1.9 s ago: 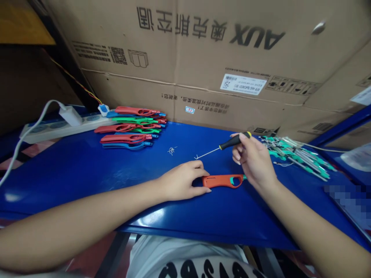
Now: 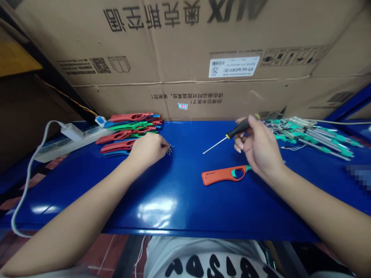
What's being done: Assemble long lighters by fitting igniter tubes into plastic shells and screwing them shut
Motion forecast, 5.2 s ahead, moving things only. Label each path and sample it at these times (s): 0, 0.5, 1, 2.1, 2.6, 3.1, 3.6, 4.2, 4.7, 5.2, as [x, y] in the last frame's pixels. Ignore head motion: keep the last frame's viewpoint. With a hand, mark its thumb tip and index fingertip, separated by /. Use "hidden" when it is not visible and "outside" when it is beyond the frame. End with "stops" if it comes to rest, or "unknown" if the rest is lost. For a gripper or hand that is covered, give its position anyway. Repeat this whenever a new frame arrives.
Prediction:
black and yellow screwdriver: [233, 133] [234, 132] [237, 140] [229, 143] [227, 144] [224, 145] [224, 147] [219, 149] [215, 155] [217, 154]
small metal screw: [203, 153] [205, 151] [213, 168] [206, 171] [206, 172] [208, 176] [207, 174] [207, 175] hidden hidden
left hand: [166, 148]/[167, 151] [178, 147]/[180, 147] [206, 174]/[206, 175] [204, 175]/[207, 176] [208, 175]/[207, 177] [210, 181]/[210, 181] [207, 186]/[213, 169] [208, 186]/[212, 172] [209, 188]/[215, 178] [209, 188]/[216, 178]
right hand: [249, 113]/[241, 123] [253, 112]/[243, 122] [251, 111]/[247, 124] [239, 121]/[237, 127] [232, 129]/[230, 126] [220, 150]/[223, 118] [219, 155]/[220, 125] [214, 163]/[215, 128] [211, 163]/[204, 138] [208, 152]/[201, 138]

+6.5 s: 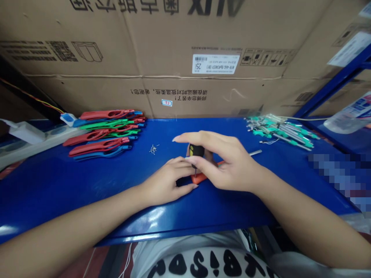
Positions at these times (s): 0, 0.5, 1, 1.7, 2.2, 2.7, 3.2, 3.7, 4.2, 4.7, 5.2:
orange long lighter: [204, 176] [208, 173] [208, 173] [208, 173] [209, 172] [211, 173] [209, 173] [203, 176] [206, 176] [208, 175] [213, 173]
right hand: [193, 157]/[178, 139] [199, 150]/[188, 137] [200, 151]/[180, 135] [199, 155]/[184, 139] [202, 147]/[184, 129] [195, 157]/[185, 139] [200, 150]/[184, 139] [195, 161]/[181, 152] [196, 158]/[185, 144] [200, 152]/[179, 144] [199, 153]/[189, 143]

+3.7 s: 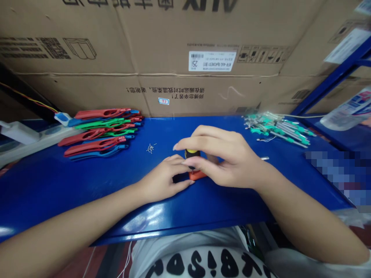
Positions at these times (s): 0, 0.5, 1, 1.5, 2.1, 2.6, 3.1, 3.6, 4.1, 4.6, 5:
black and yellow screwdriver: [191, 156] [195, 152] [192, 156] [197, 150] [196, 151] [194, 155] [200, 152] [197, 152] [196, 158] [195, 160] [195, 161]
orange long lighter: [200, 175] [203, 174] [205, 173] [209, 171] [207, 172] [206, 173] [208, 173] [209, 173] [209, 171] [206, 172] [206, 173]
right hand: [190, 159]/[176, 150] [191, 156]/[180, 142] [195, 150]/[174, 142] [194, 151]/[184, 142] [202, 147]/[177, 137] [197, 151]/[176, 138] [193, 156]/[186, 151] [196, 156]/[182, 139] [201, 154]/[178, 148] [199, 159]/[181, 154] [198, 159]/[180, 158]

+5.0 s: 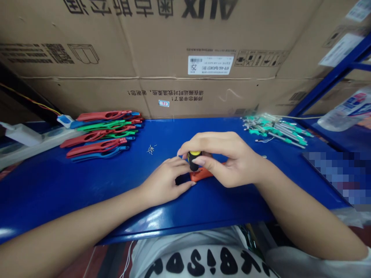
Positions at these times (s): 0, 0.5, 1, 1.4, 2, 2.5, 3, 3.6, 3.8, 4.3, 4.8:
black and yellow screwdriver: [194, 161] [209, 139] [249, 122] [243, 133] [239, 134] [245, 133] stops
orange long lighter: [206, 173] [211, 172] [204, 163] [187, 124] [188, 119] [183, 118] stops
red plastic shell half: [103, 115] [103, 115] [103, 115] [103, 115] [103, 115] [103, 115] [111, 112] [131, 93] [192, 129] [204, 156] [199, 157]
red plastic shell half: hidden hidden hidden hidden hidden hidden [112, 114] [131, 95] [192, 130] [204, 159] [200, 160]
left hand: [195, 182]/[199, 177] [188, 181]/[196, 165] [193, 167]/[198, 161] [178, 128]/[182, 125] [180, 122]/[183, 119] [173, 113]/[171, 116] [123, 119]/[109, 116] [135, 98]/[132, 98] [188, 132]/[187, 134] [198, 166]/[204, 148] [191, 164]/[193, 156]
right hand: [197, 158]/[179, 158] [206, 136]/[204, 124] [237, 124]/[232, 122] [239, 139]/[233, 133] [235, 139]/[229, 133] [240, 137]/[234, 130] [233, 127]/[228, 126] [229, 129]/[223, 129] [222, 137]/[213, 126] [215, 170]/[221, 167] [211, 165]/[219, 162]

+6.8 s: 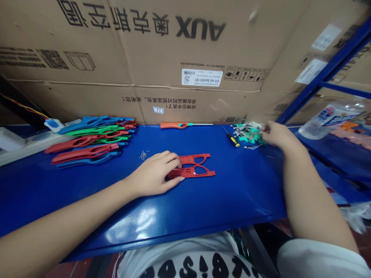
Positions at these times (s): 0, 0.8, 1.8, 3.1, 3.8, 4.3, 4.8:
red plastic shell half: [190, 159] [179, 157] stops
red plastic shell half: [191, 173] [181, 175] stops
igniter tube with wires: [264, 130] [197, 159] [191, 168] [189, 174] [189, 174] [189, 174] [192, 177]
left hand: [181, 178]/[180, 171] [183, 171]/[185, 156] [181, 172]/[185, 168] [183, 179]/[188, 173] [184, 179]/[186, 177] [184, 180]/[185, 177] [186, 182]/[186, 181]
right hand: [260, 132]/[260, 132] [198, 162]/[195, 160] [194, 174]/[191, 169] [193, 177]/[190, 176] [194, 176]/[194, 175] [194, 176]/[192, 173] [190, 183]/[194, 181]

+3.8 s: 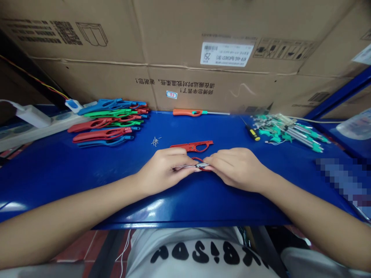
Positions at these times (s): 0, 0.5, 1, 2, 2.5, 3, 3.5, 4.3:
igniter tube with wires: [203, 164] [203, 165] [205, 168] [222, 155] [219, 157] [220, 159] [214, 162] [210, 164]
left hand: [198, 170]/[199, 168] [197, 170]/[199, 168] [199, 173]/[199, 171] [194, 159]/[197, 156] [190, 157]/[194, 154] [190, 160]/[191, 160] [188, 159]/[190, 160] [187, 160]/[189, 160]
right hand: [208, 168]/[207, 166] [208, 167]/[205, 164] [203, 174]/[206, 172] [217, 157]/[232, 161] [213, 160]/[226, 164] [214, 164]/[229, 167] [215, 166]/[215, 165] [213, 166]/[213, 169]

